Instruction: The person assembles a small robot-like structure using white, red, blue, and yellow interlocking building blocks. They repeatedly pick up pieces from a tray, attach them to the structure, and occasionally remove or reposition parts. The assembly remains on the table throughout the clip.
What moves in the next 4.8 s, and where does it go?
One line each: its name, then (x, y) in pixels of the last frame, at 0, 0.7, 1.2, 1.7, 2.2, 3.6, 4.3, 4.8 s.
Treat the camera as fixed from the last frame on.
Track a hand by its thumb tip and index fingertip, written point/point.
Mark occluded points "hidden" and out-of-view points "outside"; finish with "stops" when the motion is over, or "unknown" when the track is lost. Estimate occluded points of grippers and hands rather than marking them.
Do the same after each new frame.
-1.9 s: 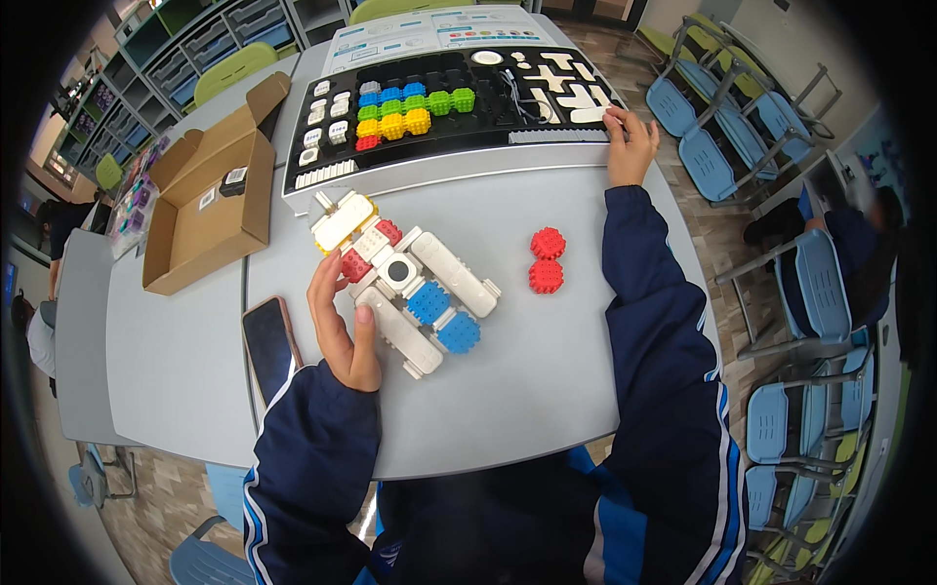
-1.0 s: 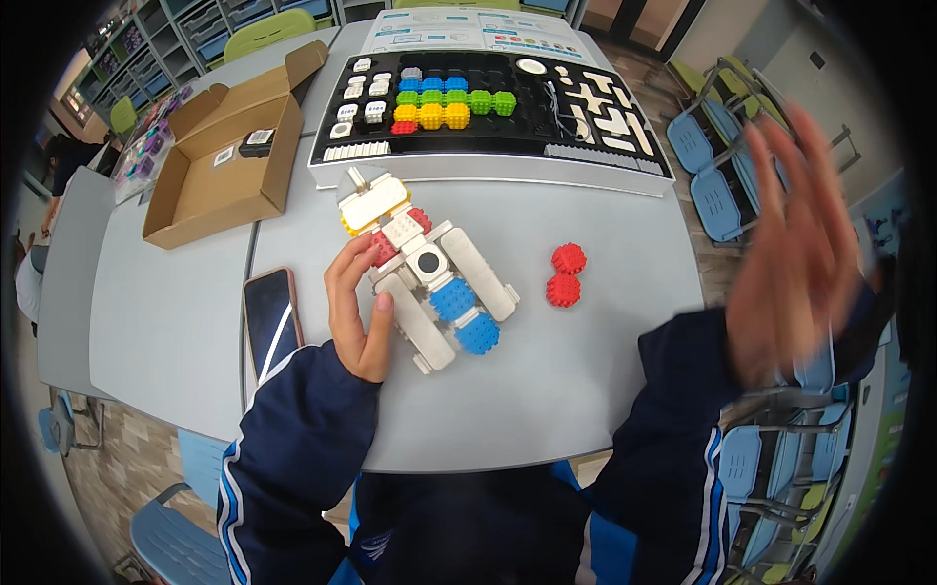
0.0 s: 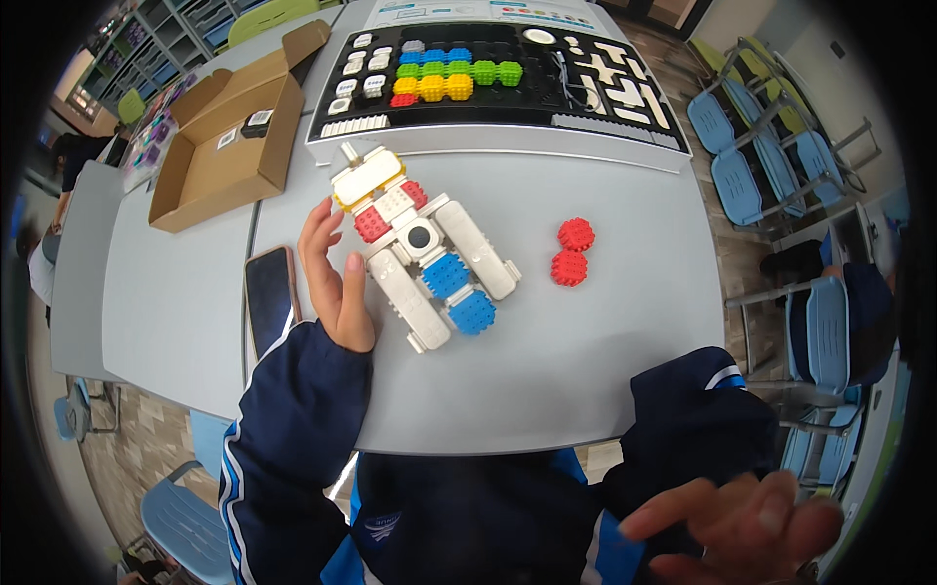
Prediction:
robot-like block structure: (419, 240) (413, 240) (424, 284) (443, 334) (451, 349) (453, 356) stops
small white square connector: (350, 152) (339, 156) (419, 159) hidden hidden hidden hidden hidden
left hand: (351, 260)/(332, 210) (360, 243)/(338, 208) (388, 258)/(386, 206) (425, 305)/(434, 240) (445, 327)/(443, 252) (444, 332)/(442, 261) (443, 333)/(443, 262) unknown

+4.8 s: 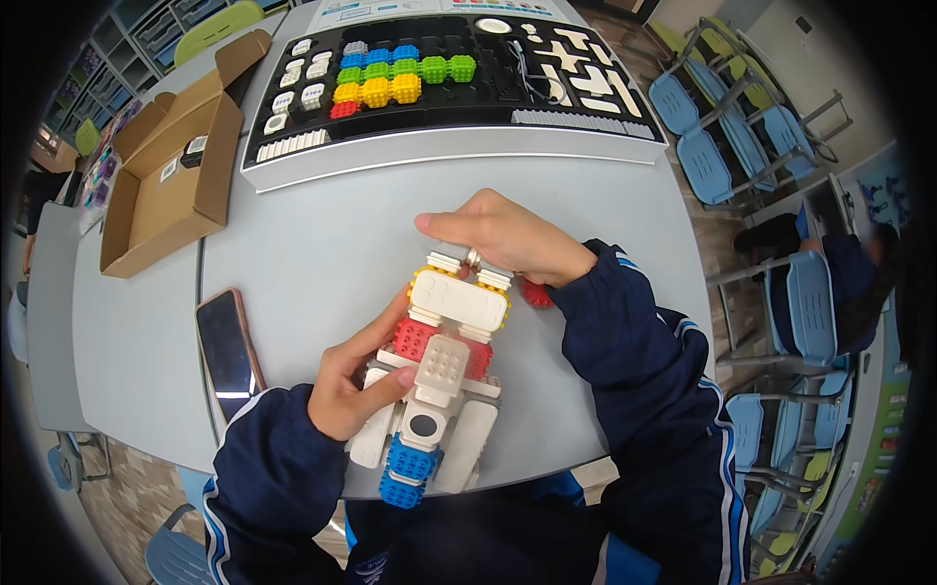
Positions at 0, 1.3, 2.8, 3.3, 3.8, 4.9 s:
robot-like block structure: (430, 401) (362, 312) (334, 287) stops
small white square connector: hidden (471, 192) hidden (428, 148) (351, 118) (343, 127)
small white square connector: hidden (434, 196) hidden (451, 461) (501, 472) (504, 485)
gray triangular studded block: hidden (479, 173) (411, 400) (429, 460) (474, 471) (477, 483)
gray triangular studded block: hidden (452, 202) (377, 397) hidden hidden hidden
right hand: (421, 223)/(476, 265) (483, 138)/(456, 167) (415, 389)/(436, 377) (431, 145)/(427, 143) (346, 130)/(335, 112) (341, 120)/(333, 121)

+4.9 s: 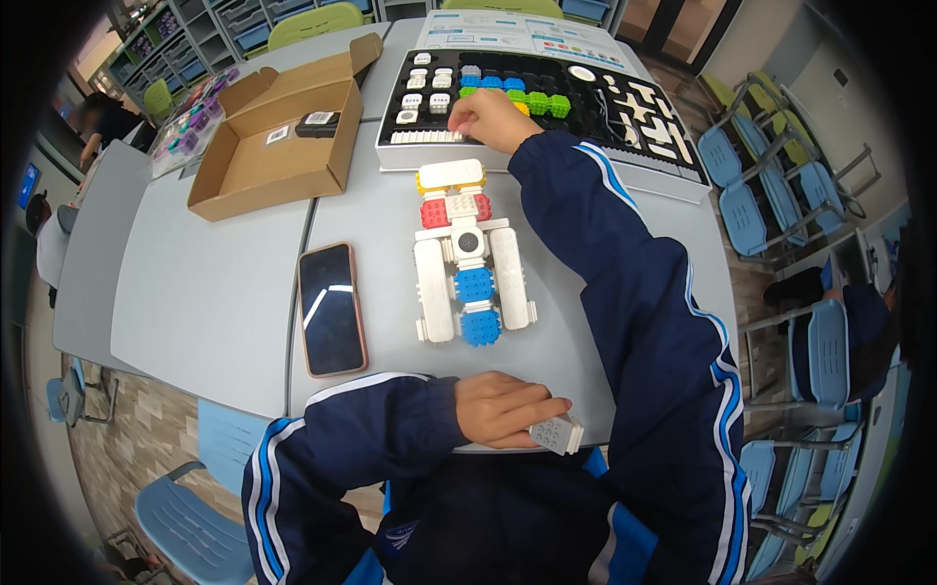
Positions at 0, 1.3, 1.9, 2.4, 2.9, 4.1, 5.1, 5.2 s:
small white square connector: (574, 437) (563, 352) (565, 353) (567, 353) (568, 353) (576, 349) (561, 294) (561, 294)
gray triangular studded block: (550, 434) (547, 389) (547, 393) (549, 394) (550, 394) (549, 396) (564, 392) (563, 395)
gray triangular studded block: hidden (545, 362) (545, 364) (546, 364) (547, 364) (547, 363) (538, 384) (535, 388)
left hand: (540, 442)/(564, 401) (547, 385)/(545, 363) (547, 385)/(552, 366) (549, 385)/(557, 367) (550, 383)/(557, 365) (548, 376)/(559, 364) (556, 403)/(556, 391) (557, 407)/(555, 390)
right hand: (460, 128)/(453, 128) (557, 379)/(568, 361) (561, 370)/(565, 360) (562, 369)/(570, 361) (563, 369)/(570, 362) (582, 350)/(564, 353) (556, 429)/(567, 389) (558, 430)/(568, 390)

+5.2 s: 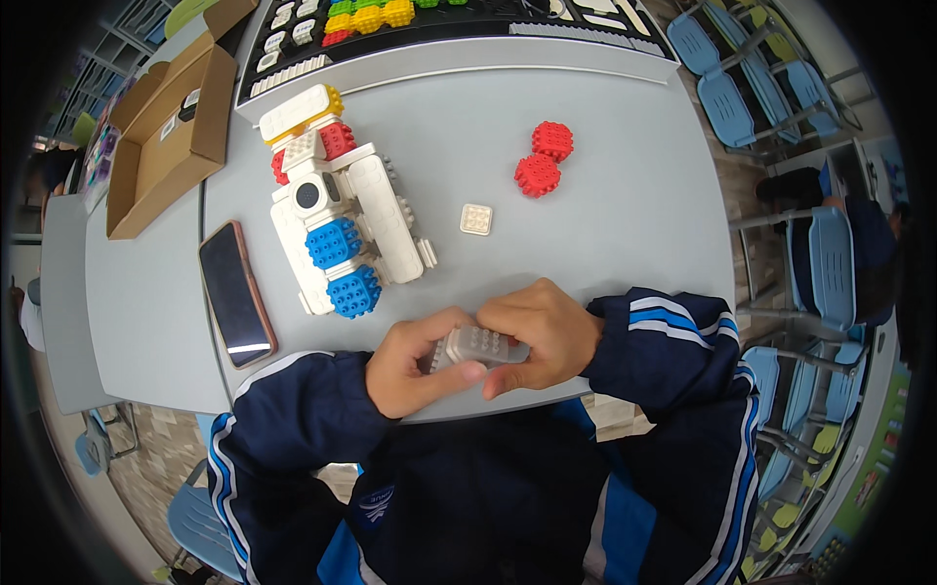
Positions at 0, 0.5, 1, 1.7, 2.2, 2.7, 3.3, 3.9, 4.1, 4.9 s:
small white square connector: hidden hidden hidden (447, 330) (457, 325) (466, 337) (474, 333) (502, 201) (484, 174) (484, 174)
gray triangular studded block: (498, 347) (489, 348) (493, 358) (502, 244) (496, 244) (496, 244) (496, 244) (496, 244) (493, 247) (550, 4)
gray triangular studded block: (451, 348) (455, 349) (455, 361) (428, 336) (442, 340) (448, 346) (461, 360) (444, 330) stops
left hand: (481, 370)/(481, 346) (471, 370)/(468, 353) (475, 381)/(478, 361) (458, 369)/(453, 292) (483, 382)/(450, 287) (483, 386)/(457, 299) (472, 419)/(455, 318) (470, 355)/(473, 309) (472, 358)/(475, 312) (470, 349)/(471, 301)
right hand: (480, 403)/(499, 343) (471, 382)/(490, 358) (480, 390)/(491, 368) (489, 268)/(513, 212) (455, 354)/(475, 328) (462, 360)/(478, 336) (482, 334)/(488, 334) (529, 220)/(521, 191) (503, 266)/(493, 231) outside

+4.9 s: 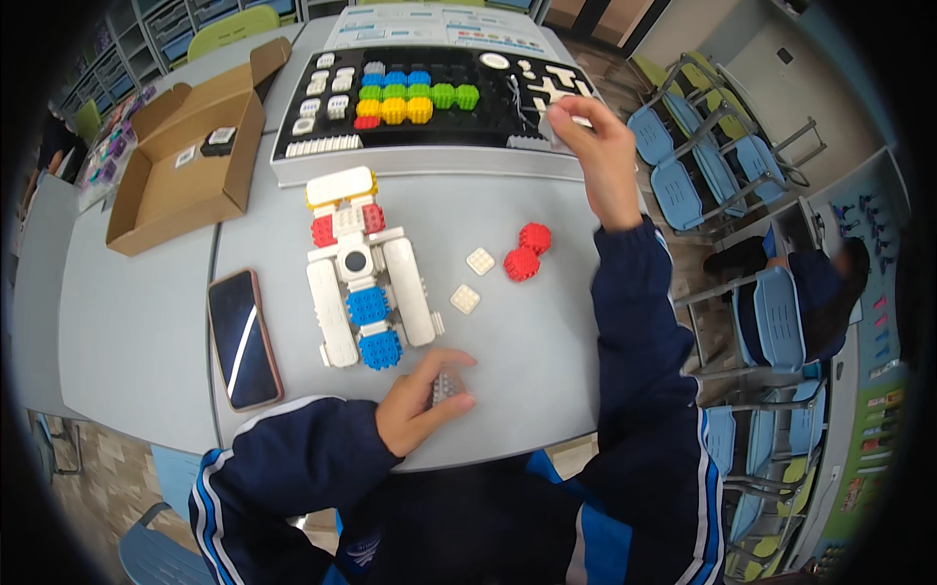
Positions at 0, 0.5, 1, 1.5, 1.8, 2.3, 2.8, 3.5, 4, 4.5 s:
gray triangular studded block: (550, 126) (510, 94) (504, 104) (501, 105) (502, 104) (502, 97) (500, 97) (500, 104) stops
gray triangular studded block: (447, 388) (449, 391) (450, 393) (449, 395) (448, 396) (451, 397) (450, 404) (445, 411) stops
left hand: (470, 404)/(471, 365) (469, 409)/(473, 372) (468, 417)/(473, 378) (469, 417)/(474, 378) (468, 414)/(474, 379) (472, 420)/(475, 384) (472, 428)/(476, 388) (468, 439)/(471, 399) stops
right hand: (558, 115)/(557, 105) (508, 97)/(508, 81) (505, 105)/(504, 97) (510, 108)/(499, 103) (506, 107)/(497, 99) (512, 101)/(503, 94) (501, 100)/(497, 92) (503, 95)/(496, 98) (502, 97)/(495, 95) (516, 79)/(506, 74)

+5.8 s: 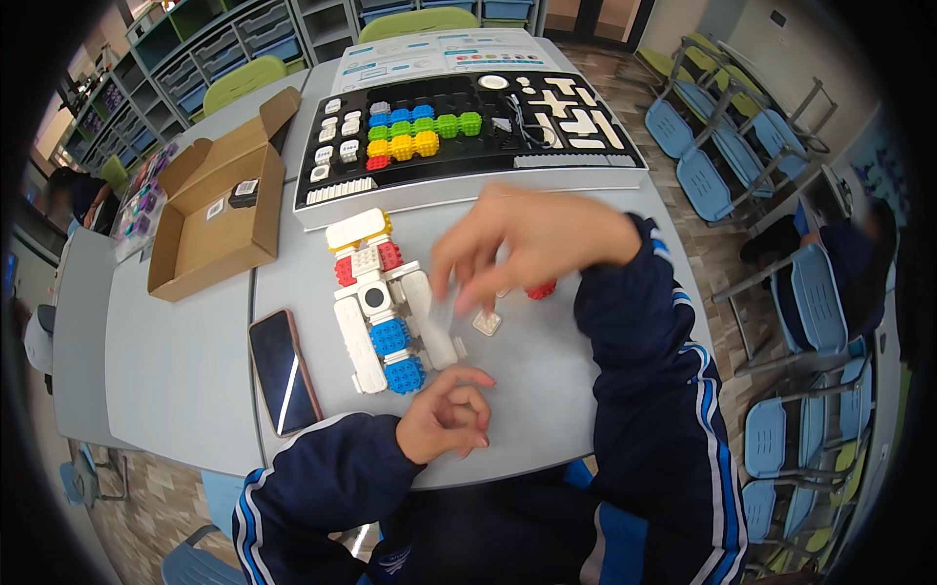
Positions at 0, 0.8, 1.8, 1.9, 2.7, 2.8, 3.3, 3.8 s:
gray triangular studded block: (447, 307) (549, 66) (495, 111) (495, 111) (495, 101) (494, 101) (491, 105) (486, 112)
left hand: (487, 441)/(490, 381) (490, 436)/(499, 410) (501, 454)/(507, 427) (500, 454)/(507, 427) (505, 447)/(509, 427) stops
right hand: (469, 308)/(452, 297) (550, 80)/(549, 59) (501, 110)/(499, 104) (501, 109)/(500, 104) (501, 100)/(497, 92) (501, 101)/(495, 95) (502, 102)/(494, 101) (516, 293)/(486, 274)

